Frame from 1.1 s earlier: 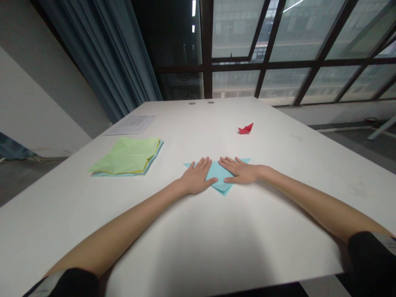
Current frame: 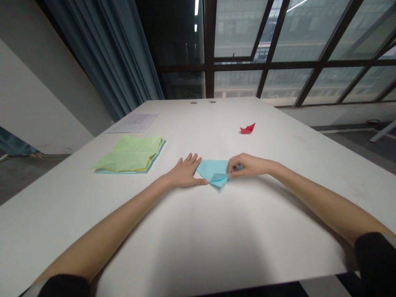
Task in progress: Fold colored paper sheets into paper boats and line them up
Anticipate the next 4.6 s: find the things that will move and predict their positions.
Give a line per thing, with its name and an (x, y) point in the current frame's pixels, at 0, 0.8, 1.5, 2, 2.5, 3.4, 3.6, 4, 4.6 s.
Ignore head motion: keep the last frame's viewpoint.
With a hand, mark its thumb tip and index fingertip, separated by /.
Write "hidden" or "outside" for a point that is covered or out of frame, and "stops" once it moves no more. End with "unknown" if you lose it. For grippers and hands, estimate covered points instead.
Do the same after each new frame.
light blue paper sheet: (217, 173) (223, 161) (221, 163) (221, 166) (223, 172) (220, 174) (218, 172) (219, 175) (227, 154)
left hand: (207, 183)/(202, 158) (201, 169)/(197, 160) (192, 164)/(195, 156) (187, 161)/(192, 160) (207, 161)/(210, 158) (204, 179)/(200, 158) (203, 179)/(200, 158) (202, 178)/(200, 158) (204, 152)/(191, 137)
right hand: (230, 179)/(229, 178) (242, 155)/(248, 155) (244, 158)/(239, 151) (248, 158)/(244, 157) (236, 161)/(228, 160) (236, 187)/(223, 162) (234, 182)/(224, 170) (232, 170)/(231, 170) (243, 139)/(238, 142)

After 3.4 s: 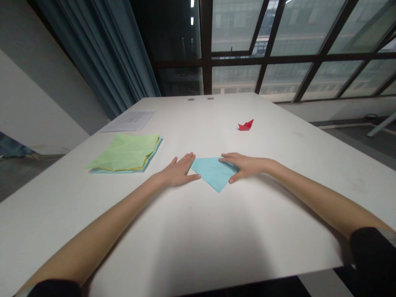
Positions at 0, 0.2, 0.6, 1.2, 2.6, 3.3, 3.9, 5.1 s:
light blue paper sheet: (215, 172) (214, 170) (214, 172) (222, 151) (217, 157) (213, 143) (222, 145) (216, 151)
left hand: (199, 176)/(195, 156) (198, 176)/(195, 155) (196, 176)/(195, 156) (199, 149)/(185, 134) (202, 145)/(201, 145) (197, 141)/(197, 141) (200, 141)/(206, 150) (203, 144)/(203, 144)
right hand: (231, 184)/(218, 160) (229, 180)/(219, 168) (226, 168)/(226, 167) (239, 135)/(234, 138) (230, 142)/(229, 140) (235, 132)/(233, 134) (226, 143)/(224, 142) (228, 142)/(226, 141)

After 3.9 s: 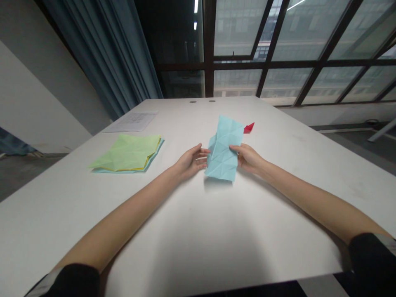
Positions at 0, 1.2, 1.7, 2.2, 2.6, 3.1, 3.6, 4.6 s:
light blue paper sheet: (225, 148) (218, 154) (220, 166) (213, 158) (224, 164) (219, 162) stops
left hand: (203, 144)/(208, 152) (206, 147)/(206, 146) (218, 156)/(209, 146) (209, 152)/(204, 150) (211, 164)/(210, 153) (217, 172)/(217, 165) (211, 164)/(208, 164) (201, 161)/(204, 161)
right hand: (228, 147)/(226, 145) (230, 146)/(228, 145) (225, 150)/(225, 151) (222, 158)/(222, 146) (227, 155)/(228, 143) (226, 160)/(223, 159) (226, 163)/(225, 163) (232, 160)/(228, 157)

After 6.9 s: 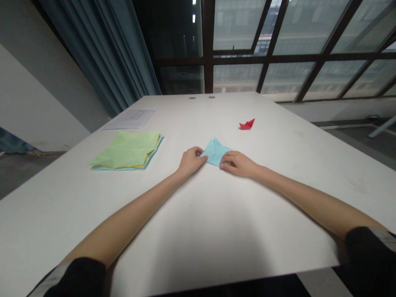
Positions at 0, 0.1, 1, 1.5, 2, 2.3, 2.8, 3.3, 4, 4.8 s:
light blue paper sheet: (216, 153) (216, 151) (219, 144) (216, 159) (218, 158) (217, 162) (216, 163) (214, 161) (217, 165) (215, 155)
left hand: (207, 157)/(204, 155) (208, 157)/(205, 154) (202, 150)/(200, 148) (205, 160)/(208, 161) (205, 160)/(205, 155) (204, 161)/(209, 158) (210, 162)/(209, 163) (202, 159)/(206, 157) (208, 162)/(211, 163) (218, 153)/(214, 146)
right hand: (222, 166)/(221, 167) (222, 165)/(222, 164) (230, 149)/(226, 148) (221, 166)/(218, 166) (230, 157)/(226, 153) (234, 158)/(226, 160) (223, 164)/(217, 161) (223, 165)/(217, 161) (227, 168)/(219, 171) (220, 160)/(215, 157)

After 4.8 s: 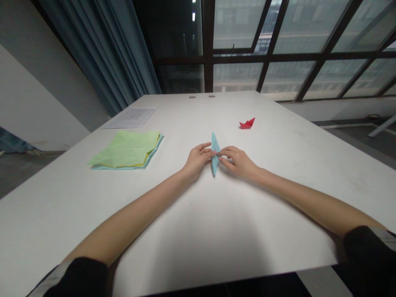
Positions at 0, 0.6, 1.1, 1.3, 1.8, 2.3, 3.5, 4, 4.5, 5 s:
light blue paper sheet: (215, 154) (216, 152) (218, 154) (219, 155) (220, 154) (219, 163) (221, 166) (220, 165) stops
left hand: (217, 152)/(213, 145) (213, 151)/(211, 145) (213, 158)/(210, 146) (211, 158)/(211, 148) (211, 155)/(217, 148) (214, 163)/(219, 160) (213, 161)/(218, 157) (212, 163)/(215, 162) (204, 168)/(216, 162) (208, 160)/(212, 158)
right hand: (220, 159)/(215, 157) (221, 157)/(216, 154) (222, 156)/(218, 152) (227, 154)/(221, 151) (228, 153)/(218, 148) (225, 160)/(218, 157) (225, 158)/(221, 155) (225, 162)/(222, 159) stops

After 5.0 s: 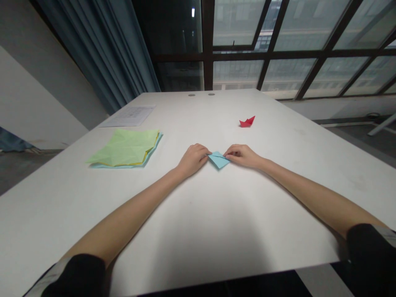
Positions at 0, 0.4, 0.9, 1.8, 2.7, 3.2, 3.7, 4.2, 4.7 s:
light blue paper sheet: (218, 160) (217, 150) (219, 159) (221, 163) (216, 148) (218, 150) (218, 157) (218, 159) (222, 146)
left hand: (208, 157)/(212, 155) (209, 151)/(209, 147) (211, 160)/(213, 158) (219, 165)/(216, 163) (218, 149)/(214, 153) (211, 151)/(213, 146) (213, 157)/(215, 154) (217, 156)/(218, 151) (217, 154)/(215, 148)
right hand: (227, 157)/(224, 157) (227, 149)/(226, 148) (227, 159)/(224, 156) (223, 161)/(220, 158) (219, 157)/(220, 153) (226, 151)/(221, 145) (223, 157)/(221, 152) (221, 153)/(220, 151) (228, 141)/(229, 142)

